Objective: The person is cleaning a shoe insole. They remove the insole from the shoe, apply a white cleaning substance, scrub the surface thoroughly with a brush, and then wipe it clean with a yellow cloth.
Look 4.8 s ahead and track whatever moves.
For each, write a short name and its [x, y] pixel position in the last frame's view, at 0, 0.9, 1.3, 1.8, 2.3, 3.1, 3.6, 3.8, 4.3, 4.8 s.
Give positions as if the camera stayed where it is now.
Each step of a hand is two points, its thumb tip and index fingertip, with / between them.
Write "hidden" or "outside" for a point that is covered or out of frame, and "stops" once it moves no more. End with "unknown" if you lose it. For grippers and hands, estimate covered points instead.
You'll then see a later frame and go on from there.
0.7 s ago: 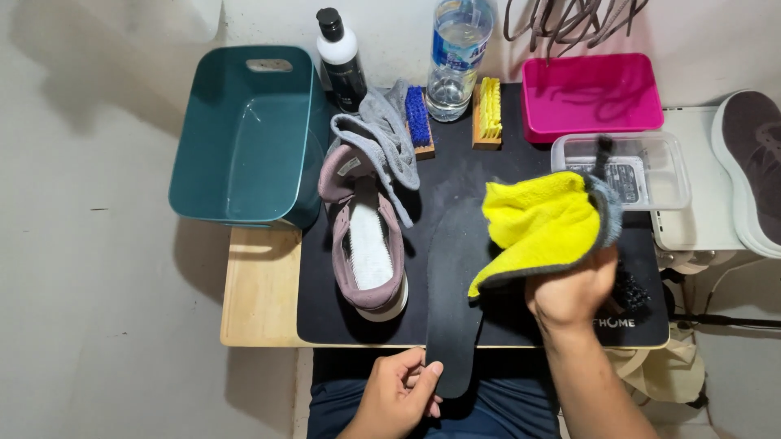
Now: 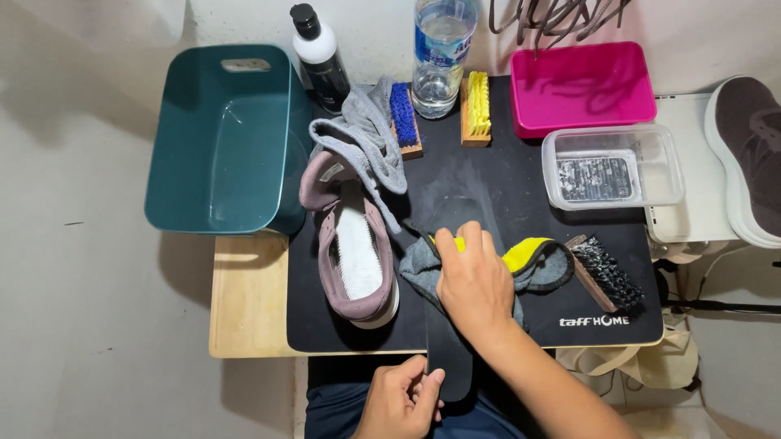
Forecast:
yellow and grey microfiber cloth: [503, 265] [548, 253] [534, 326] [591, 393] [463, 309] [452, 231] [559, 259] [596, 324] [548, 407] [481, 345]
black shoe insole: [454, 302] [454, 301] [462, 298] [462, 298] [458, 261] [450, 298] [457, 296] [456, 288] stops
left hand: [442, 370]/[417, 397] [444, 374]/[420, 399] [480, 384]/[449, 327] [492, 364]/[493, 339] [444, 365]/[455, 327] [456, 357]/[451, 326] [459, 365]/[452, 340] [508, 424]/[479, 334] [459, 411]/[460, 391] [464, 356]/[468, 330]
right hand: [459, 257]/[449, 245] [575, 230]/[587, 205] [555, 333]/[555, 327] [566, 387]/[554, 395] [449, 367]/[459, 313] [458, 229]/[446, 194] [597, 209]/[581, 222] [645, 294]/[569, 282] [618, 415]/[590, 371] [481, 378]/[495, 361]

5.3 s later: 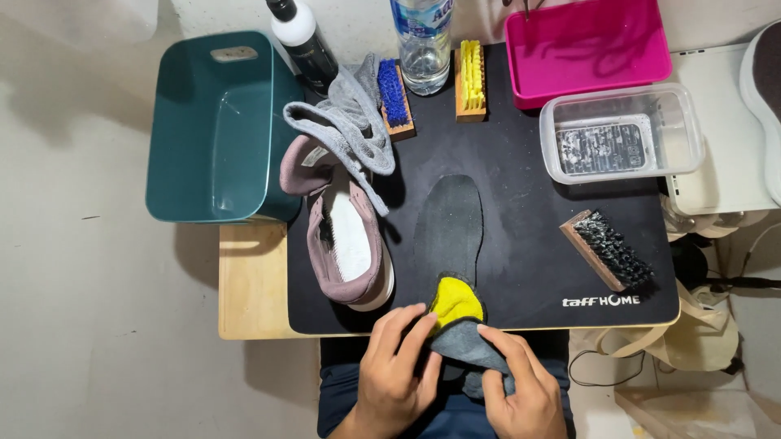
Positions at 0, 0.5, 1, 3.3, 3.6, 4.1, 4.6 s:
yellow and grey microfiber cloth: [464, 329] [451, 330] [454, 329] [205, 354] [261, 278] [257, 273] [257, 273]
black shoe insole: [448, 265] [444, 274] [447, 270] [441, 248] stops
wooden brush with black bristles: [605, 251] [605, 251] [605, 251] [605, 251] [606, 261] [467, 163] [419, 103]
left hand: [429, 343]/[433, 317] [443, 358]/[417, 368] [438, 348]/[423, 362] [224, 376]/[178, 353] [289, 322]/[249, 265] [269, 297]/[211, 270] [329, 285]/[307, 264]
right hand: [503, 365]/[482, 328] [453, 327]/[459, 309] [471, 303]/[444, 290] [577, 305]/[610, 291] [585, 291]/[657, 247] [474, 186]/[500, 131] [432, 131]/[440, 87]

